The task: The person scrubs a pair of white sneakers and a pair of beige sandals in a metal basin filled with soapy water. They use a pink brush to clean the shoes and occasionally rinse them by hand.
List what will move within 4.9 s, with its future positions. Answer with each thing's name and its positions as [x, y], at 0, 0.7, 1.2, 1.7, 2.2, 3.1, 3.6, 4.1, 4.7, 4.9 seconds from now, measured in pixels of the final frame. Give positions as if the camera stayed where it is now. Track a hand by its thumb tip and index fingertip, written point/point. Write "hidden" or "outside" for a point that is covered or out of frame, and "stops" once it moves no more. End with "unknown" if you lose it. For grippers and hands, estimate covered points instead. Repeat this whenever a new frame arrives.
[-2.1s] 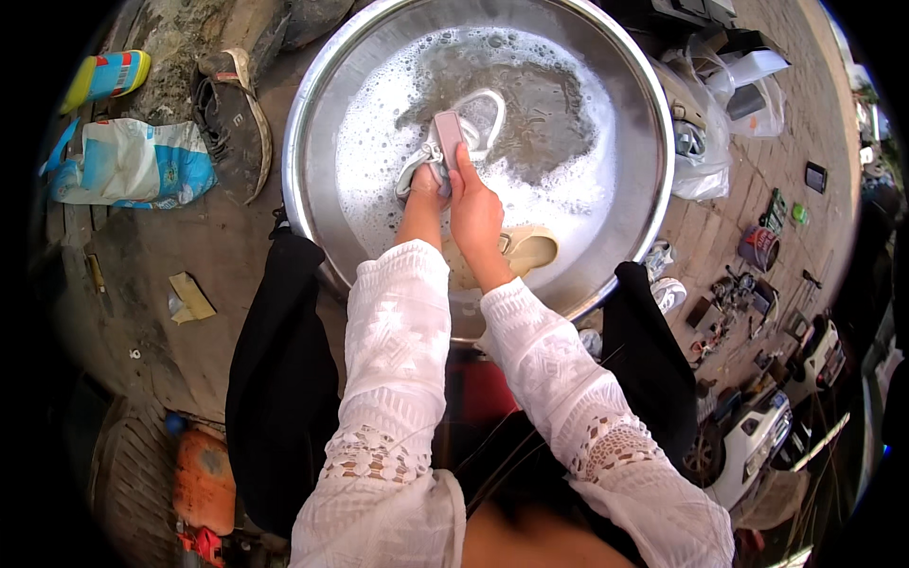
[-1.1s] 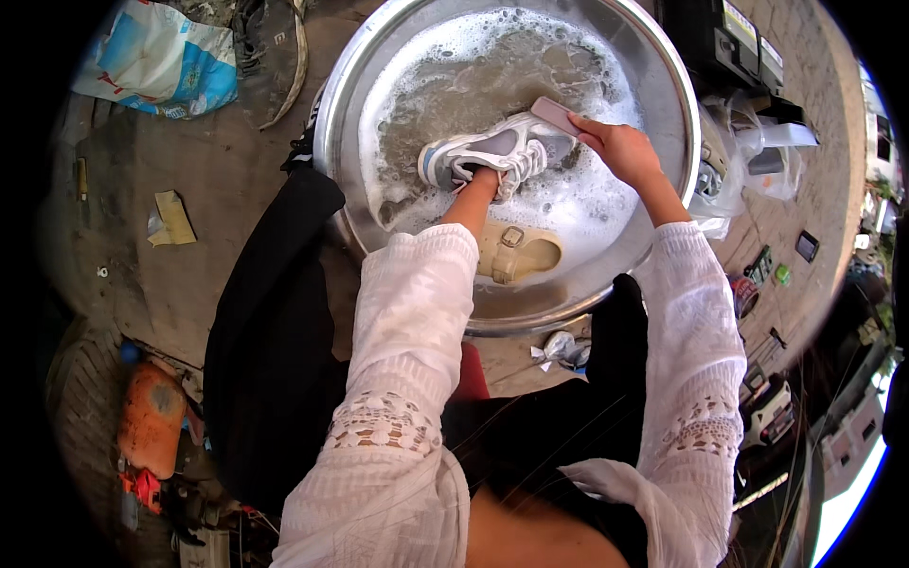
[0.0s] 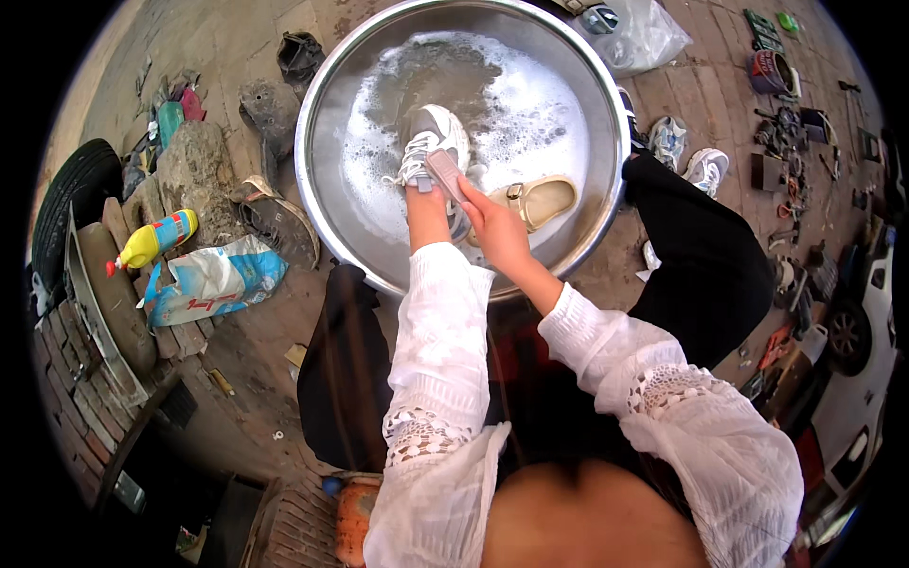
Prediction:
white and gray sneaker: [433, 159] [448, 222] [464, 257] [459, 262] [452, 254] [466, 240] [472, 248] [490, 239] hidden hidden
pink scrub brush: [446, 175] [485, 157] [500, 164] [514, 170] [522, 152] [537, 121] hidden hidden hidden hidden
beige clog sandal: [528, 204] [528, 204] [524, 201] [409, 132] stops
small clear plastic soap container: hidden hidden hidden [694, 287] [694, 287] [654, 242] [720, 249] [828, 171] [661, 45] [640, 46]
left hand: [442, 172]/[441, 165] [445, 259]/[431, 246] [456, 278]/[439, 258] [459, 285]/[436, 263] [449, 272]/[431, 250] [459, 271]/[445, 254] [481, 263]/[465, 247] [497, 267]/[481, 249] unknown
right hand: [474, 194]/[475, 171] [506, 194]/[501, 181] [496, 218]/[520, 204] [502, 216]/[512, 196] [778, 314]/[782, 257] [632, 256]/[632, 251] [707, 258]/[706, 265] [817, 159]/[812, 167] [676, 52]/[669, 71] [671, 56]/[648, 58]

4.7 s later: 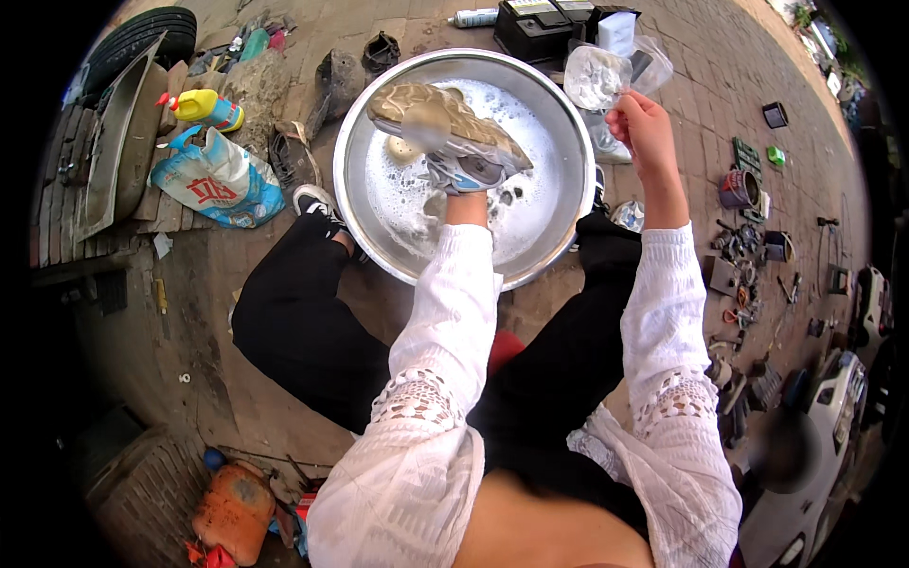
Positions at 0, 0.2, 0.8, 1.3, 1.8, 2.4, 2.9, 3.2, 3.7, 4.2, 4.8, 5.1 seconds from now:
white and gray sneaker: hidden hidden hidden hidden hidden hidden hidden hidden hidden hidden [448, 209] [429, 232]
small clear plastic soap container: [596, 78] [586, 79] [486, 154] [469, 177] [474, 169] [470, 167] [466, 169] [471, 161] [472, 157] [479, 146] [648, 107] [673, 294]
right hand: [617, 99]/[610, 109] [612, 100]/[599, 102] [515, 146]/[518, 138] [493, 172]/[481, 151] [500, 162]/[496, 146] [494, 158]/[488, 142] [493, 159]/[490, 145] [497, 158]/[490, 138] [500, 150]/[495, 131] [503, 143]/[496, 136] [638, 128]/[629, 125] [664, 308]/[665, 299]

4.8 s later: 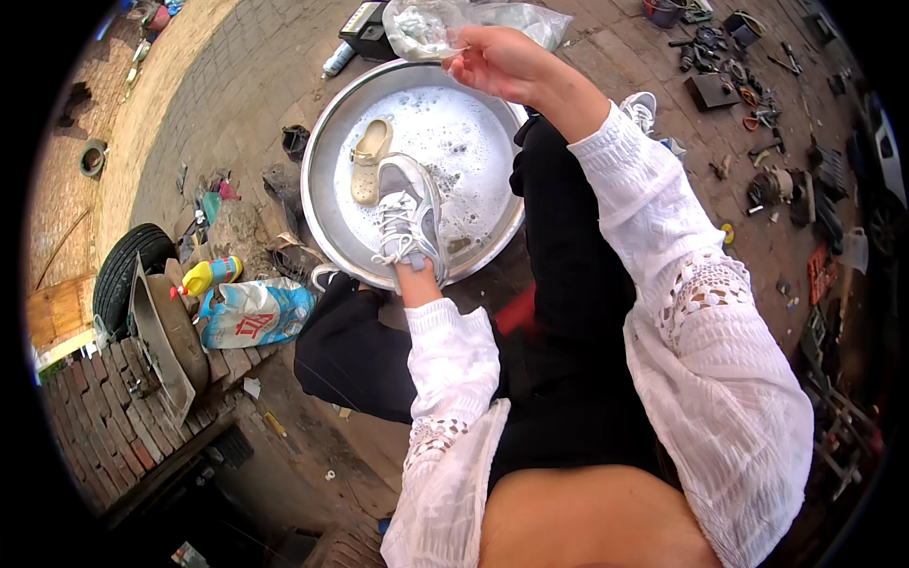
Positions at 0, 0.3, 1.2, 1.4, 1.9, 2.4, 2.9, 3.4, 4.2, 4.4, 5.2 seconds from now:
white and gray sneaker: [409, 216] [418, 241] [435, 256] [443, 244] [435, 229] [439, 226] [444, 229] [441, 262] stops
small clear plastic soap container: [423, 28] [656, 141] [615, 196] hidden hidden hidden hidden hidden hidden hidden hidden
left hand: [415, 227]/[395, 212] [427, 269]/[409, 258] [446, 289]/[428, 279] [457, 271]/[441, 263] [424, 247]/[436, 231] [430, 240]/[441, 226] [442, 244]/[450, 232] [424, 251]/[428, 238] [436, 271]/[441, 260] [436, 272]/[441, 261] [436, 263]/[440, 252]
right hand: [457, 42]/[451, 46] [660, 160]/[656, 151] [630, 182]/[627, 186] [667, 95]/[661, 92] [427, 258]/[438, 252] [433, 275]/[413, 261] [442, 257]/[438, 268] [427, 192]/[435, 181] [453, 194]/[463, 174] [449, 206]/[460, 190] [458, 192]/[460, 183]

